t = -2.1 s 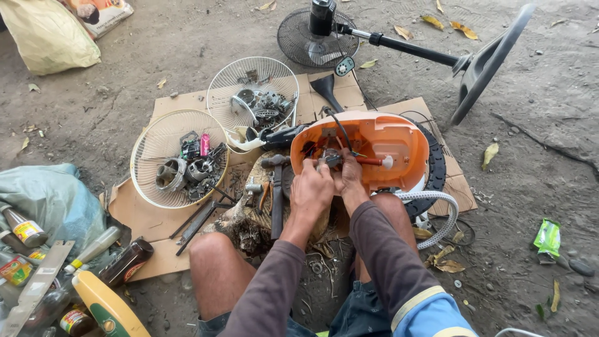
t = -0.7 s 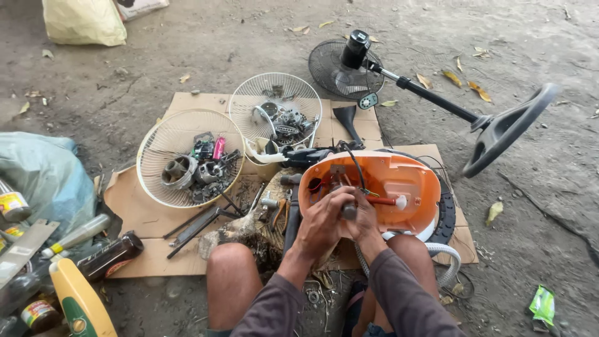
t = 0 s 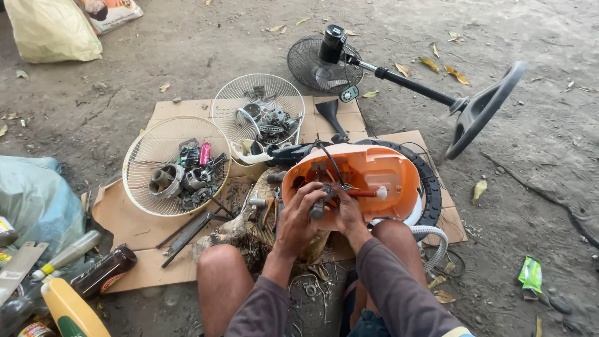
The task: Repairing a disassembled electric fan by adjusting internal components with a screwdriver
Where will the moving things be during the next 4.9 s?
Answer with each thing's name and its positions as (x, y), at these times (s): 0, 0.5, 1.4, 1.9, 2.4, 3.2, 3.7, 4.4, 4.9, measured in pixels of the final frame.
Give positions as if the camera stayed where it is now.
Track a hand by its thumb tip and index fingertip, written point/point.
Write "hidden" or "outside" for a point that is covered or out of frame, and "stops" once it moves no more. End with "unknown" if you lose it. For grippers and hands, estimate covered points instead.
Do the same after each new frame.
screwdriver with translucent gray handle: (317, 208) (319, 207) (330, 200) (332, 206) (328, 207) (312, 203) (319, 208) (313, 208) (315, 212)
left hand: (326, 204)/(326, 193) (322, 201)/(327, 191) (322, 196)/(333, 184) (337, 203)/(339, 186) (328, 205)/(332, 191) (323, 199)/(324, 184) (320, 198)/(316, 190) stops

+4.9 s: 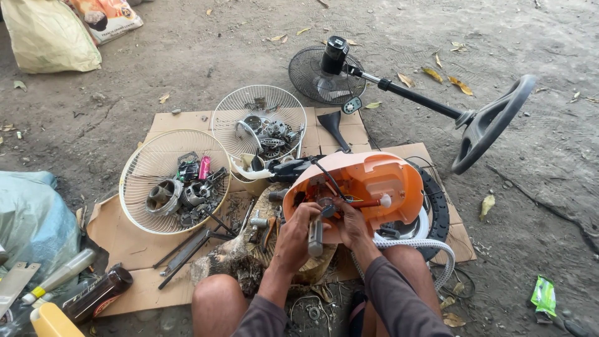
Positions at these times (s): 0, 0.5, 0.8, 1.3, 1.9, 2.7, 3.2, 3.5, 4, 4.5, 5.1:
left hand: (328, 221)/(321, 213) (327, 219)/(329, 212) (326, 234)/(327, 218) (322, 217)/(324, 207) (333, 225)/(334, 213) (327, 218)/(326, 215) (316, 219)/(329, 207) (320, 231)/(326, 210) (322, 229)/(331, 215) (328, 217)/(317, 206) (330, 224)/(316, 212)

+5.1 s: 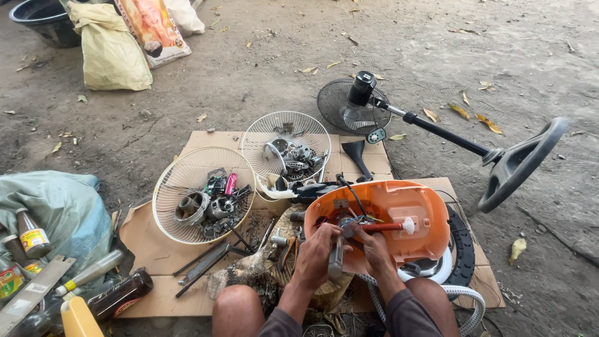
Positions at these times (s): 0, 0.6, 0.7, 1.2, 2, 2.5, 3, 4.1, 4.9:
screwdriver with translucent gray handle: (336, 256) (332, 251) (329, 248) (333, 254) (332, 247) (331, 243) stops
left hand: (351, 246)/(338, 233) (343, 241)/(339, 228) (346, 240)/(336, 226) (337, 250)/(345, 230) (346, 237)/(344, 227) (345, 237)/(332, 225) (342, 236)/(337, 227) (344, 233)/(331, 221) (343, 235)/(330, 222)

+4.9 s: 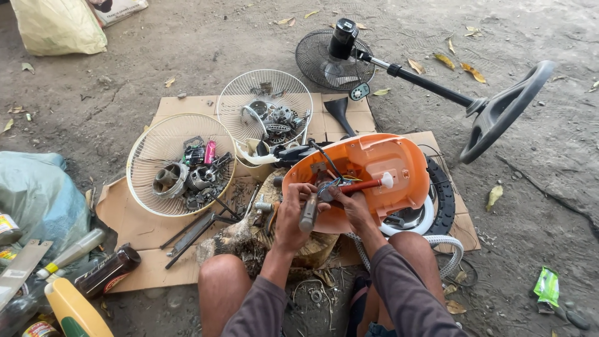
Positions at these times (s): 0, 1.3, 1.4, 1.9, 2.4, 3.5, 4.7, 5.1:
screwdriver with translucent gray handle: (309, 212) (311, 210) (311, 209) (308, 209) (304, 209) (307, 207) (323, 208) (316, 206)
left hand: (324, 202)/(310, 190) (323, 202)/(323, 192) (327, 202)/(321, 191) (323, 202)/(322, 192) (325, 198)/(315, 188) (312, 198)/(317, 189) (317, 192)/(326, 188) (318, 192)/(328, 185)

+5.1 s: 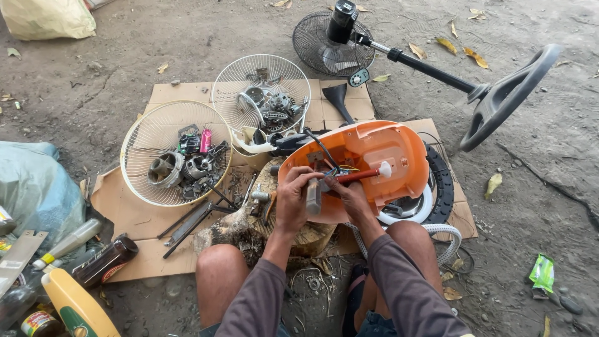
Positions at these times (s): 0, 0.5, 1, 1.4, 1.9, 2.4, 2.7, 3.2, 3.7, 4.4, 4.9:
screwdriver with translucent gray handle: (314, 196) (310, 198) (301, 196) (296, 201) (297, 197) (299, 196) (310, 199) (301, 200) (295, 199) (300, 198) (304, 200)
left hand: (315, 181)/(325, 174) (317, 179)/(315, 178) (312, 179)/(314, 178) (317, 180)/(311, 179) (314, 179)/(304, 180) (316, 177)/(315, 177) stops

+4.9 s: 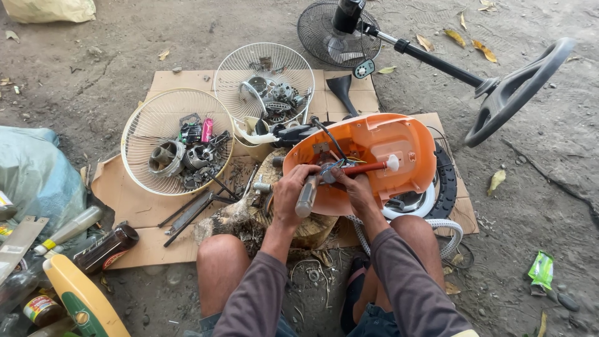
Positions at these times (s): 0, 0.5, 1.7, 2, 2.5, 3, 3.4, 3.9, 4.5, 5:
screwdriver with translucent gray handle: (307, 194) (303, 195) (295, 186) (306, 196) (303, 192) (294, 188) (295, 192) (300, 194) stops

